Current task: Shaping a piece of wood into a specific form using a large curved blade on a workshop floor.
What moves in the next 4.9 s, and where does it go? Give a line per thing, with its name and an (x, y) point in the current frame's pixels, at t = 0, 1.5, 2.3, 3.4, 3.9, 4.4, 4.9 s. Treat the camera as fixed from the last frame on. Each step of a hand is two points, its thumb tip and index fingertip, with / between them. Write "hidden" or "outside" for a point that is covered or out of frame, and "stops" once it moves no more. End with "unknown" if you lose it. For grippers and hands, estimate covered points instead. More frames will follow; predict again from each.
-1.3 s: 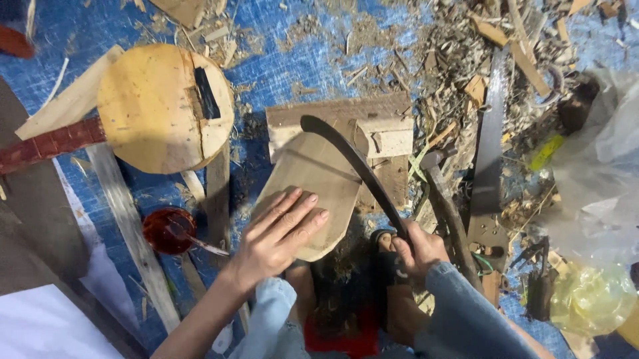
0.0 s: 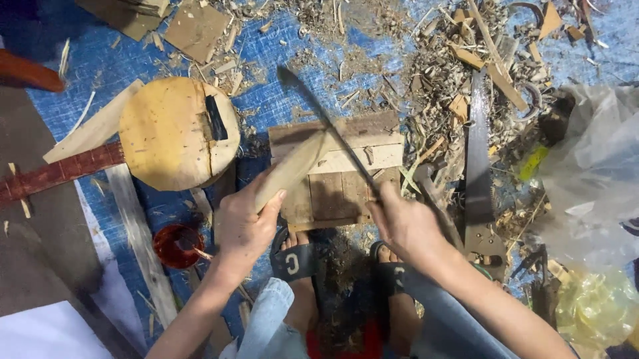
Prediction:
pale flat wooden board: (293, 170) (297, 176) (301, 168) (303, 165) (294, 169) (307, 166) (301, 167)
large dark curved blade: (339, 140) (348, 133) (374, 110) (331, 141) (320, 151) (340, 148) (345, 141)
left hand: (281, 196)/(281, 172) (282, 203)/(288, 186) (278, 205)/(281, 182) (282, 198)/(290, 179) (279, 202)/(275, 189) (286, 200)/(289, 183) (282, 199)/(288, 182)
right hand: (378, 208)/(386, 198) (379, 222)/(393, 221) (400, 227)/(404, 219) (364, 210)/(376, 203) (355, 208)/(361, 197) (368, 211)/(373, 207) (366, 209)/(366, 213)

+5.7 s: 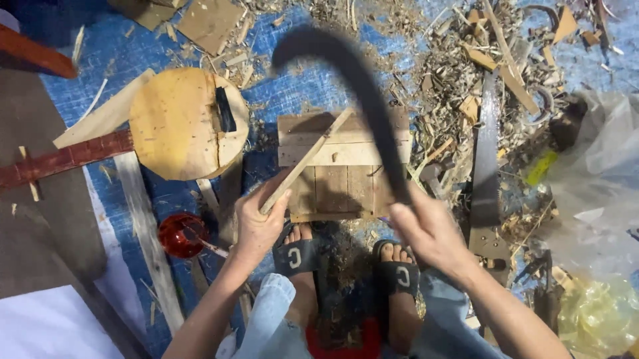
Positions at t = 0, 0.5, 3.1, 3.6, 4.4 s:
pale flat wooden board: (307, 160) (310, 165) (327, 163) (330, 162) (320, 154)
large dark curved blade: (374, 110) (364, 132) (428, 144) stops
left hand: (289, 189)/(294, 171) (307, 205)/(313, 177) (414, 316)/(430, 316) (329, 216)/(345, 185) (328, 197)/(341, 181)
right hand: (391, 206)/(386, 206) (390, 206)/(378, 201) (419, 199)/(423, 196) (417, 196)/(422, 201) (418, 196)/(419, 194)

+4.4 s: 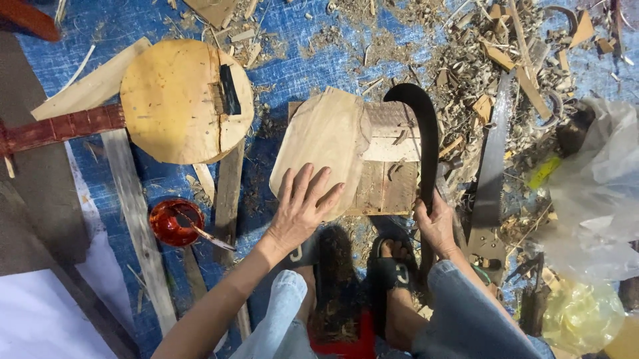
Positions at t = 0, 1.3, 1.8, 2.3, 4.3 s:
large dark curved blade: (429, 148) (346, 133) (347, 134) (345, 131) (376, 94)
left hand: (327, 197)/(343, 182) (297, 187)/(301, 168) (299, 187)/(304, 168) (299, 188)/(305, 169) (307, 187)/(316, 166)
right hand: (416, 200)/(416, 198) (386, 196)/(390, 184) (389, 197)/(390, 183) (405, 202)/(401, 195) (414, 201)/(416, 199)

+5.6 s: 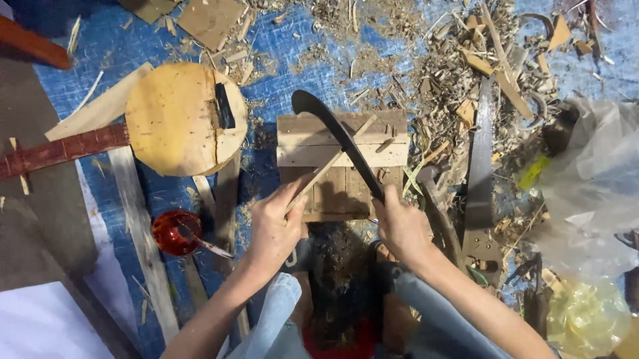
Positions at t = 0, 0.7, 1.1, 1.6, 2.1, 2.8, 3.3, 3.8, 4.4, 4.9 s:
pale flat wooden board: (329, 164) (331, 166) (332, 161) (333, 160) (335, 156) (338, 155) (334, 147) (342, 148) (350, 145) (351, 144)
large dark curved blade: (349, 148) (352, 156) (434, 104) (344, 152) (351, 148) (348, 146) (344, 133) (351, 137) (366, 135) (363, 140)
left hand: (304, 195)/(314, 174) (304, 203)/(310, 185) (305, 199)/(311, 179) (306, 202)/(313, 182) (305, 200)/(312, 180) (309, 196)/(316, 175) (309, 193)/(314, 173) (311, 192)/(320, 172) (315, 193)/(321, 174) (318, 192)/(322, 172)
right hand: (374, 204)/(382, 196) (366, 213)/(369, 196) (405, 207)/(403, 206) (361, 203)/(366, 196) (366, 204)/(366, 202) (374, 204)/(381, 199) (364, 189)/(367, 178) (372, 198)/(379, 188) (403, 207)/(410, 195) (375, 200)/(380, 192)

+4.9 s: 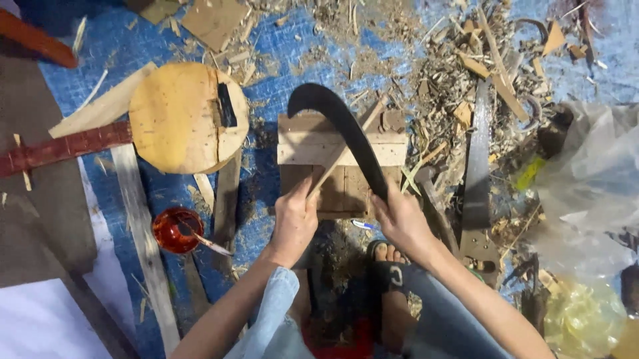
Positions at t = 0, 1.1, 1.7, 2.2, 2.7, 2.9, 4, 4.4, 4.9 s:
pale flat wooden board: (346, 146) (346, 155) (321, 162) (323, 164) (325, 169) (325, 170) (342, 183) stops
large dark curved blade: (358, 142) (358, 149) (456, 159) (412, 189) stops
left hand: (315, 192)/(319, 173) (317, 198)/(322, 175) (307, 213)/(314, 181) (305, 192)/(279, 160) (298, 197)/(284, 170) (286, 193)/(281, 176) (320, 225)/(322, 231) (321, 224)/(324, 223) (324, 224)/(324, 221)
right hand: (371, 200)/(375, 192) (367, 202)/(372, 201) (435, 210)/(433, 213) (417, 228)/(425, 212) (415, 214)/(409, 207) (401, 221)/(389, 214) (389, 220)/(387, 220) (388, 217)/(387, 225) (379, 218)/(380, 231)

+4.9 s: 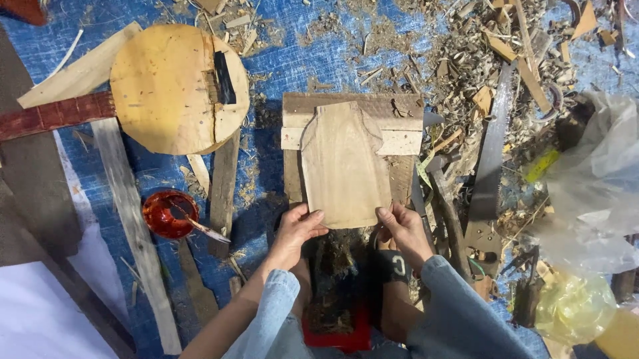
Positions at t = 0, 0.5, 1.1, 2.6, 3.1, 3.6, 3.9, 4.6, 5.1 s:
pale flat wooden board: (344, 166) (346, 165) (341, 170) (342, 165) (335, 165) (318, 153) (296, 146) (302, 137) (317, 143)
large dark curved blade: (416, 183) (416, 183) (416, 183) (416, 183) (416, 183) (416, 183) (416, 183) (416, 171) (491, 139)
left hand: (322, 213)/(321, 210) (328, 215)/(324, 213) (321, 208)/(313, 214) (319, 215)/(310, 206) (320, 212)/(313, 209) (287, 187)/(288, 185) (254, 161)/(257, 159) (274, 158)/(267, 149) (290, 159)/(286, 155)
right hand: (380, 209)/(381, 223) (382, 207)/(381, 226) (377, 213)/(373, 231) (374, 214)/(373, 227) (419, 208)/(425, 205) (433, 210)/(449, 194) (433, 210)/(446, 183) (404, 220)/(424, 196) (451, 202)/(454, 200)

